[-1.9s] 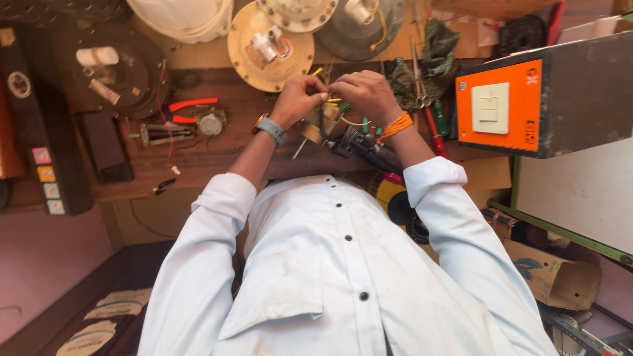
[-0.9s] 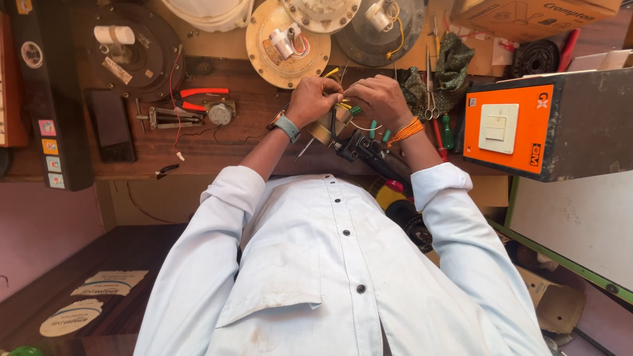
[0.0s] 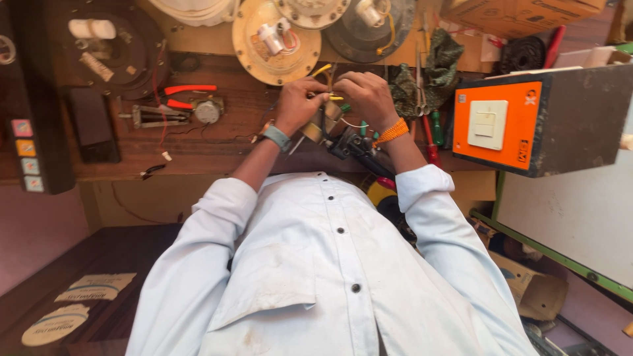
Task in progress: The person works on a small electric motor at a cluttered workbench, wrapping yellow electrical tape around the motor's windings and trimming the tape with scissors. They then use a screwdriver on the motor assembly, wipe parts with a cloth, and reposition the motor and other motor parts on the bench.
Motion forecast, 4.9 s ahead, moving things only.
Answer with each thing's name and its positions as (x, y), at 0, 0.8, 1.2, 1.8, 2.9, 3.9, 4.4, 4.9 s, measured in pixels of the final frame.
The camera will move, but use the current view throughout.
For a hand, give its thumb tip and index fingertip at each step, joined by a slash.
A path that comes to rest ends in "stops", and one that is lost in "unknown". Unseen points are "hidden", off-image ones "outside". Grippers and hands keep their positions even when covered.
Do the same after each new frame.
yellow electrical tape roll: hidden (312, 82) (312, 82) (312, 82) (311, 79) (351, 124) (347, 122) (340, 126)
green dotted cloth: (427, 77) (427, 77) (432, 87) (540, 130) (424, 105) stops
steel scissors: (420, 86) (415, 86) hidden hidden (445, 85) stops
left hand: (327, 94)/(327, 87) (310, 101)/(308, 96) (303, 102)/(309, 97) (297, 100)/(300, 95) (294, 100)/(298, 93) (340, 113)/(342, 107) (340, 119)/(339, 109) (309, 90)/(306, 79)
right hand: (335, 92)/(338, 86) (417, 98)/(410, 100) (438, 96)/(448, 87) (626, 189)/(623, 156) (322, 91)/(315, 78) (349, 135)/(350, 127) (344, 135)/(345, 127) (340, 137)/(342, 130)

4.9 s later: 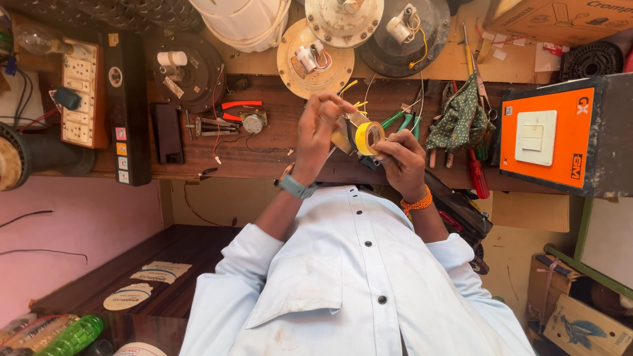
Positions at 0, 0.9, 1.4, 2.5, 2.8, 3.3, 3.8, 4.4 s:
yellow electrical tape roll: (370, 138) (357, 127) (364, 133) (361, 153) (423, 113) (380, 96) (382, 86) (381, 85)
left hand: (341, 104)/(339, 93) (362, 138)/(339, 100) (352, 133)/(349, 127) (344, 125)/(338, 128) (311, 112)/(308, 116) (362, 108)/(360, 100) (369, 107)/(370, 96) (368, 108)/(365, 103)
right hand: (373, 150)/(375, 144) (364, 145)/(366, 127) (366, 150)/(364, 137) (366, 161)/(359, 164) (408, 132)/(408, 117) (371, 107)/(375, 101) (374, 100)/(374, 91) (370, 100)/(372, 90)

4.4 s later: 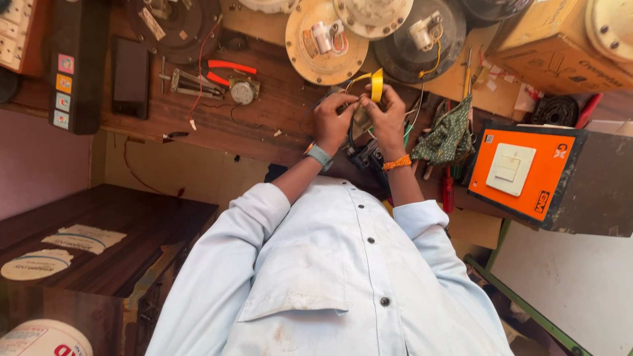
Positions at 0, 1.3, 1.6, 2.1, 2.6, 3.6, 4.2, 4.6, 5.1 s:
yellow electrical tape roll: (377, 86) (355, 98) (350, 94) (350, 100) (358, 111) (368, 104) (364, 89) (374, 107) (372, 90)
left hand: (357, 105)/(355, 99) (347, 103)/(334, 77) (344, 105)/(324, 72) (341, 104)/(337, 101) (345, 103)/(341, 100) (358, 99)/(354, 100) (362, 113)/(359, 102) (361, 101)/(358, 103) (368, 112)/(364, 102)
right hand: (363, 98)/(366, 88) (368, 110)/(357, 99) (362, 104)/(355, 93) (363, 109)/(352, 99) (357, 138)/(348, 111) (361, 113)/(368, 105) (373, 100)/(364, 91) (373, 124)/(371, 113) (377, 98)/(374, 92)

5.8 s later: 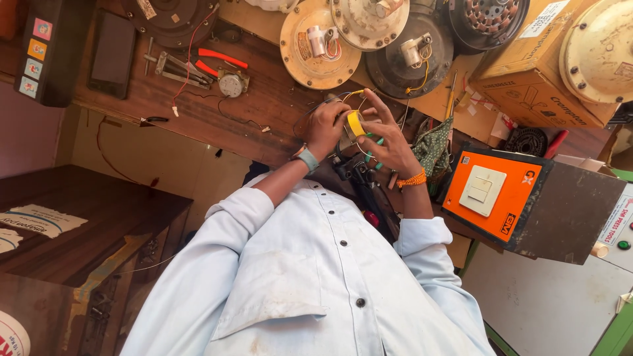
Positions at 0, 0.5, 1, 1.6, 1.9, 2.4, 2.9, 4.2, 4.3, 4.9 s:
yellow electrical tape roll: (356, 125) (365, 109) (361, 123) (356, 99) (357, 110) (345, 115) (332, 120) (343, 114) stops
green dotted cloth: (433, 145) (433, 145) (433, 145) (433, 145) (433, 145) (433, 145) (418, 153) (395, 141) stops
steel scissors: hidden hidden hidden hidden hidden hidden (439, 141) (443, 133) (443, 134) (438, 124)
small electric motor with wires: (348, 141) (355, 135) (352, 140) (353, 132) (351, 135) (338, 138) (319, 138) (331, 137) (331, 136) (329, 141)
left hand: (351, 111)/(351, 106) (356, 119)/(354, 113) (354, 108)/(349, 109) (363, 117)/(355, 111) (355, 108)/(347, 111) (336, 103)/(336, 97) (321, 112)/(324, 103) (331, 112)/(331, 105) stops
right hand: (356, 142)/(352, 126) (364, 129)/(365, 117) (361, 147)/(358, 127) (358, 113)/(357, 99) (358, 123)/(361, 115) (374, 139)/(375, 124) (407, 160)/(427, 155) (444, 147)/(451, 143) (443, 147)/(452, 142) (452, 141)/(460, 129)

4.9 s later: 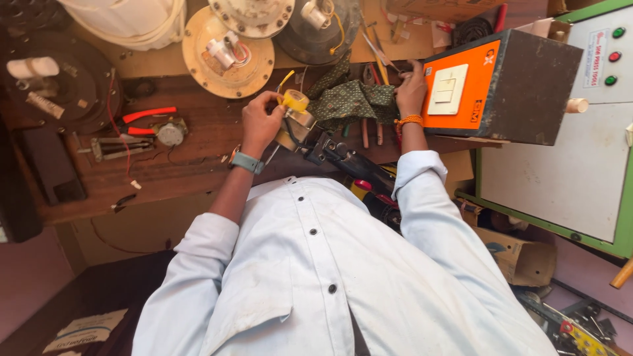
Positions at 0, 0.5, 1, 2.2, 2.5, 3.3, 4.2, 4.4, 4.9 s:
yellow electrical tape roll: (295, 101) (296, 103) (302, 102) (308, 102) (309, 105) (302, 101) stops
steel scissors: (384, 58) (383, 54) (390, 44) (349, 95) (336, 92) (395, 54) (376, 61) stops
orange and black switch box: (492, 89) (491, 86) (492, 85) (466, 86) stops
left hand: (283, 102)/(283, 95) (276, 103)/(282, 97) (296, 103)/(290, 98) (310, 108)/(312, 98) (308, 110)/(310, 102) (287, 100)/(288, 100) (275, 85)/(283, 82) (289, 98)/(278, 94) (279, 96)/(275, 93)
right hand: (405, 67)/(406, 52) (387, 78)/(400, 47) (402, 53)/(400, 35) (389, 102)/(376, 79) (380, 88)/(376, 82) (405, 74)/(413, 68) (354, 99)/(350, 102) (352, 109)/(349, 112) (347, 125)/(343, 130)

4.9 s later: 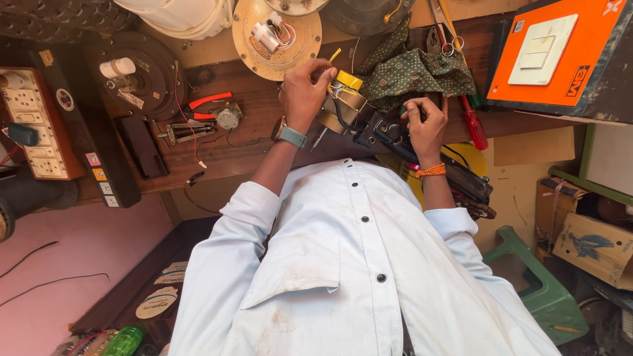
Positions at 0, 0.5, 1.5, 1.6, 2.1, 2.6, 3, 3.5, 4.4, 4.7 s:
yellow electrical tape roll: (349, 80) (348, 79) (368, 78) (368, 78) (368, 78) (368, 78) (368, 78) (368, 78) hidden hidden
small electric motor with wires: (342, 108) (343, 107) (343, 107) (343, 107) (343, 107) (343, 107) (343, 107) (343, 107) (349, 108) (354, 97)
left hand: (332, 71)/(328, 68) (343, 76)/(348, 72) (290, 43)/(295, 51) (308, 62)/(309, 64) (294, 79)/(296, 96) (244, 103)/(245, 119) (249, 103)/(253, 99) (256, 109)/(255, 107) (349, 137)/(346, 132) (354, 122)/(359, 130)
right hand: (408, 99)/(404, 104) (410, 98)/(405, 103) (435, 95)/(428, 100) (441, 92)/(434, 98) (460, 84)/(451, 91) (466, 99)/(457, 106) (465, 97)/(459, 103) (454, 96)/(449, 102) (329, 74)/(334, 69) (322, 67)/(328, 71)

